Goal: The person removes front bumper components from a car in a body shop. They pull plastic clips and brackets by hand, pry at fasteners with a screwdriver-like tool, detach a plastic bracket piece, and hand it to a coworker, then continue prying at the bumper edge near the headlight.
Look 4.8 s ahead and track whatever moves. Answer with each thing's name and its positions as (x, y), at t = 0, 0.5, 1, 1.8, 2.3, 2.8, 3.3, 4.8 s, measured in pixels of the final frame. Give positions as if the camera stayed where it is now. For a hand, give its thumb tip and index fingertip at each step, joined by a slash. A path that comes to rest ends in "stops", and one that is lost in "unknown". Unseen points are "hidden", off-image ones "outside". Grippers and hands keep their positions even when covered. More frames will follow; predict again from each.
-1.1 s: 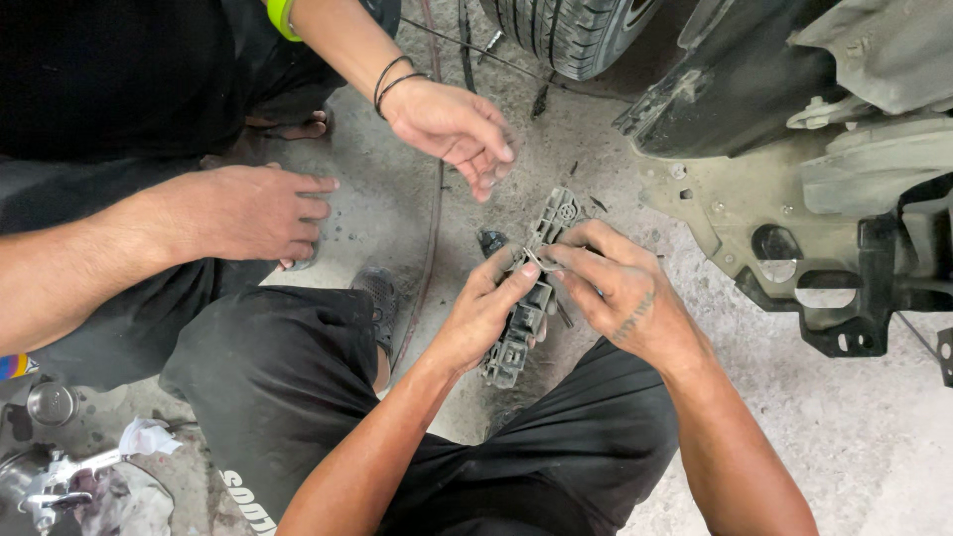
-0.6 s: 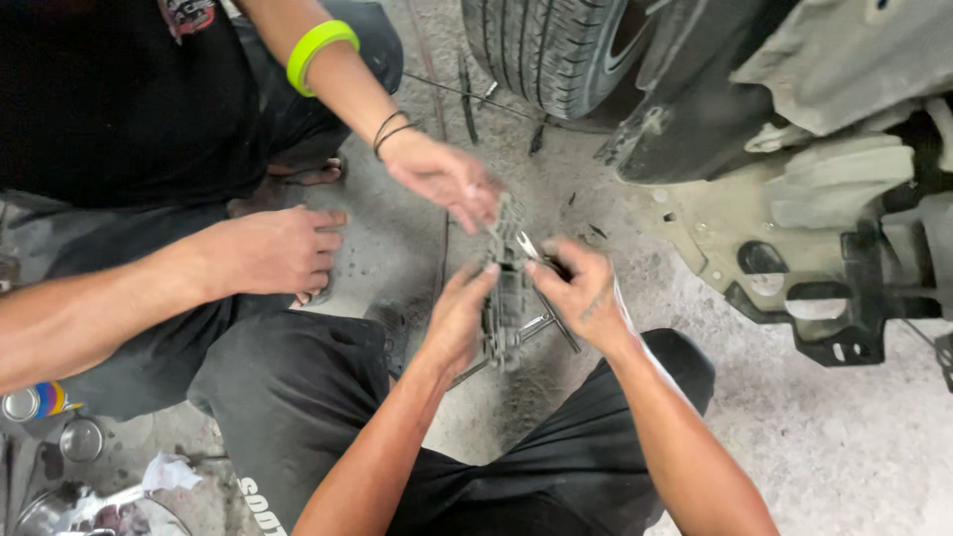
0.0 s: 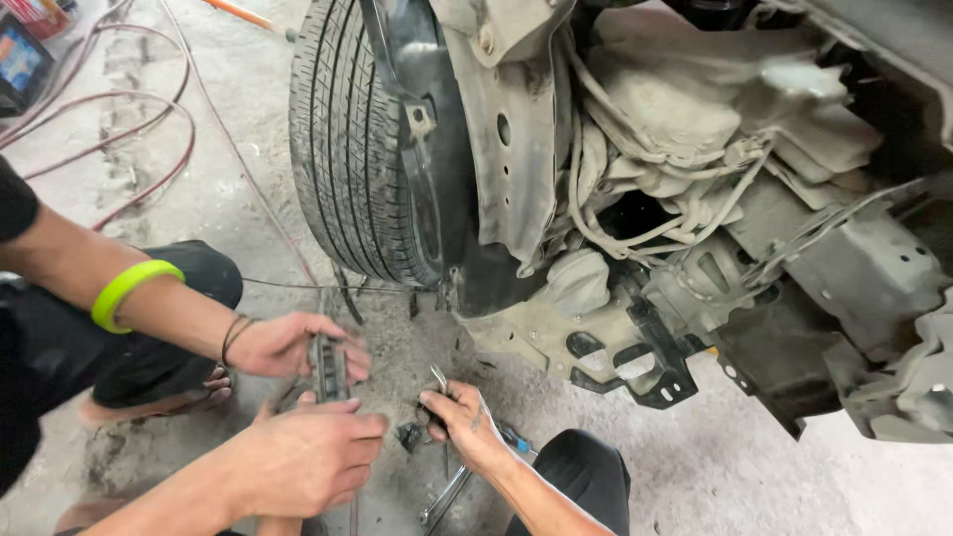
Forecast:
forked metal clip pry tool with black handle: (442, 387) (388, 397) (417, 388) (297, 322) (456, 324) (307, 108) (429, 116) (434, 180)
left hand: (357, 471)/(347, 465) (335, 430)/(337, 417) (385, 453)/(361, 439) (298, 314)/(310, 326) (472, 317)/(489, 320) (319, 126)/(359, 139) (414, 113)/(424, 92) (406, 170)/(421, 131)
right hand: (426, 395)/(429, 412) (367, 410)/(366, 413) (396, 385)/(387, 405) (563, 394)/(565, 365) (480, 356)/(475, 333) outside (458, 215)/(460, 216) (526, 412)/(528, 407)

